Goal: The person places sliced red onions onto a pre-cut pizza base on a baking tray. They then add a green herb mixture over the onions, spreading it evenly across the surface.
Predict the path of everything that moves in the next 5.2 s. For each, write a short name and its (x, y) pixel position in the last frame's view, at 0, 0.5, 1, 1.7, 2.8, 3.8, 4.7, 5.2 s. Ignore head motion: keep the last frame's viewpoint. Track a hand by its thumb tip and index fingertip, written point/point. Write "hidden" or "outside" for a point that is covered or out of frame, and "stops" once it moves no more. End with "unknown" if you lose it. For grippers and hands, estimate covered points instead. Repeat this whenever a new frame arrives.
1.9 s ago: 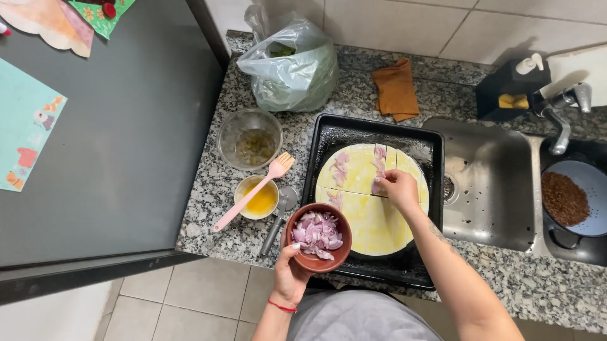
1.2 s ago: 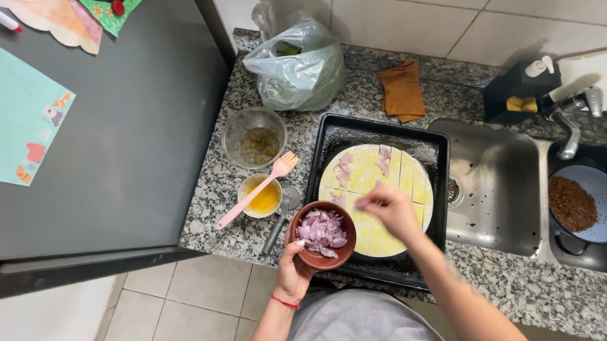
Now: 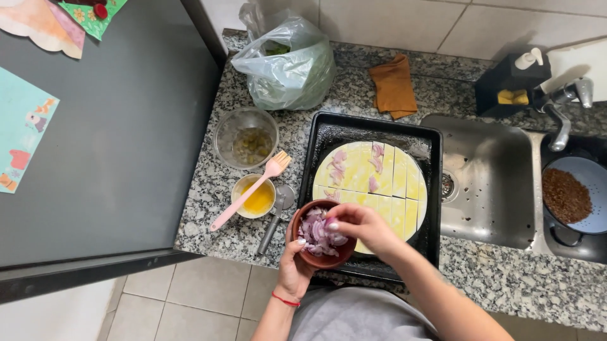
clump of red onion slices: (331, 224) (381, 203) (377, 200) (374, 202) (373, 205) (372, 206) (370, 218) (370, 225)
left hand: (303, 242)/(300, 213) (298, 245)/(295, 219) (296, 247)/(294, 221) stops
right hand: (331, 227)/(327, 219) (384, 200)/(375, 197) (374, 202)/(372, 200) (381, 201)/(373, 206) (373, 204)/(371, 203) (377, 204)/(371, 204) (373, 218)/(370, 215) (367, 226)/(374, 225)

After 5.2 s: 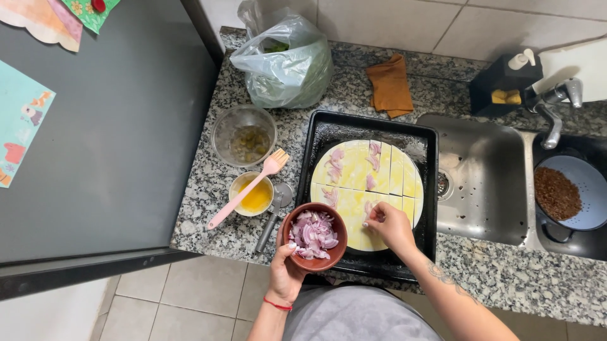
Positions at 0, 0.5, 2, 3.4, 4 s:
clump of red onion slices: (368, 222) (371, 225) (365, 237) stops
right hand: (365, 223)/(372, 222) (371, 227)/(373, 226) (379, 250)/(362, 230) (369, 180)/(372, 183) (376, 178)/(375, 174)

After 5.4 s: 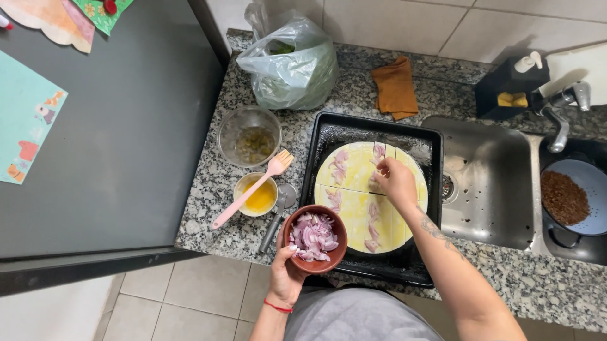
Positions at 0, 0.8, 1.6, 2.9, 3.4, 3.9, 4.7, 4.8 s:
terracotta bowl of sliced red onions: (315, 240) (320, 236) (332, 233) (323, 237) stops
pinch of red onion slices: hidden hidden (335, 232) (382, 200) (380, 207) (375, 229) (380, 239) (381, 234)
left hand: (295, 248)/(291, 221) (301, 243)/(298, 215) (313, 240)/(309, 210) (302, 245)/(299, 217) stops
right hand: (376, 176)/(379, 172) (369, 234)/(366, 227) (337, 238)/(337, 232) (381, 199)/(379, 199) (381, 205)/(383, 208) (377, 233)/(378, 234) (381, 239)/(383, 241) (383, 233)/(383, 232)

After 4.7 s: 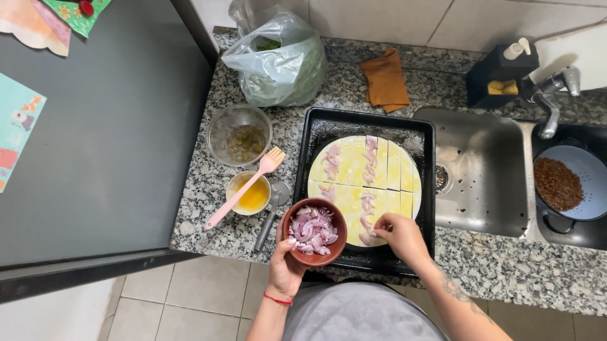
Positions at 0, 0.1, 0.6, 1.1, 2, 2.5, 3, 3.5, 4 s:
terracotta bowl of sliced red onions: (315, 232) (314, 232) (314, 232) (316, 230) (312, 231) (307, 233) (287, 235) (304, 234) (310, 247)
pinch of red onion slices: (373, 232) (374, 227) (368, 220) hidden hidden hidden hidden hidden hidden
small red onion piece: hidden hidden hidden hidden (333, 224) (378, 174) (422, 167) (327, 234) hidden
left hand: (294, 241)/(290, 215) (293, 241)/(290, 215) (293, 242)/(289, 214) (297, 238)/(295, 210) (291, 240)/(290, 215) (287, 241)/(289, 219) (265, 245)/(270, 224) (281, 243)/(290, 223) (287, 251)/(296, 221)
right hand: (374, 232)/(376, 234) (375, 225)/(375, 224) (371, 223)/(369, 219) (332, 226)/(332, 220) (334, 224)/(331, 220) (378, 176)/(378, 171) (422, 175)/(427, 172) (331, 239)/(329, 234) (326, 250)/(322, 242)

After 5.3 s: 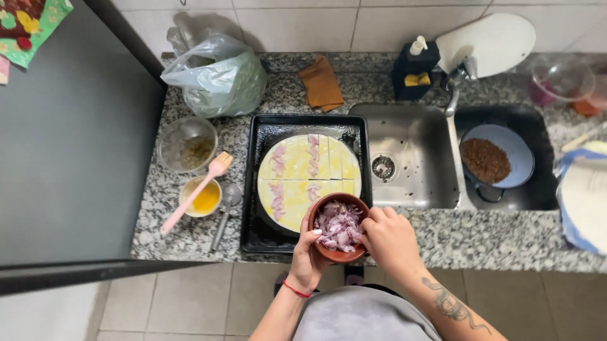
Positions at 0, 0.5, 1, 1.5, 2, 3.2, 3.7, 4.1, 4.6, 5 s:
terracotta bowl of sliced red onions: (340, 227) (346, 223) (315, 218) (302, 225) (315, 219) (310, 223) stops
red onion sliver: hidden (367, 227) (365, 144) (342, 150) (344, 156) stops
pinch of red onion slices: hidden hidden hidden hidden (304, 227) (345, 167) (347, 163) (346, 161) (346, 166) (346, 166)
left hand: (320, 231)/(320, 204) (330, 233)/(318, 206) (296, 231)/(288, 208) (286, 241)/(276, 222) (300, 234)/(290, 212) (294, 239)/(283, 220) stops
right hand: (357, 237)/(369, 232) (369, 225)/(371, 224) (371, 140)/(365, 138) (341, 147)/(335, 138) (316, 233)/(311, 232) (346, 166)/(346, 169) (357, 157)/(350, 158) (349, 151)/(344, 154) (346, 144)/(343, 145) (350, 142)/(347, 146)

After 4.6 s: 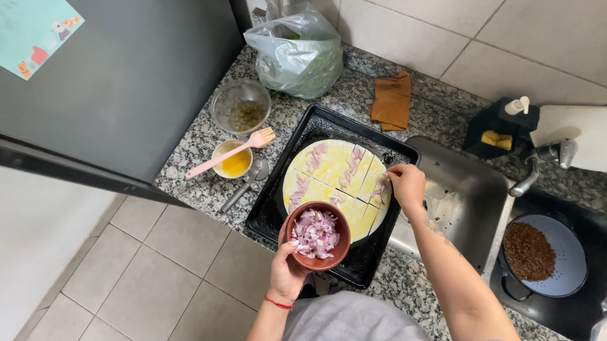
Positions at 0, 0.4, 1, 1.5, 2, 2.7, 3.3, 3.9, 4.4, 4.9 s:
terracotta bowl of sliced red onions: (318, 236) (318, 235) (318, 232) (316, 235) (301, 239) (307, 240) (314, 239) (319, 241) (311, 239) (311, 239)
pinch of red onion slices: hidden hidden hidden (323, 241) (370, 213) (364, 213) (367, 215) (367, 215) hidden hidden
pinch of red onion slices: hidden hidden hidden hidden hidden hidden hidden (305, 239) (358, 221) (358, 229)
left hand: (296, 244)/(295, 221) (296, 242)/(296, 221) (298, 239)/(296, 214) (295, 241)/(294, 214) (279, 249)/(280, 226) (284, 250)/(283, 225) (294, 248)/(295, 224) (298, 248)/(295, 219) (291, 246)/(288, 222) (290, 248)/(289, 225)
right hand: (389, 173)/(386, 173) (393, 173)/(389, 175) (333, 240)/(328, 235) (328, 245)/(325, 238) (373, 221)/(371, 218) (362, 209)/(358, 200) (303, 250)/(305, 242) (313, 254)/(306, 248) (354, 223)/(356, 218) (365, 227)/(359, 232)

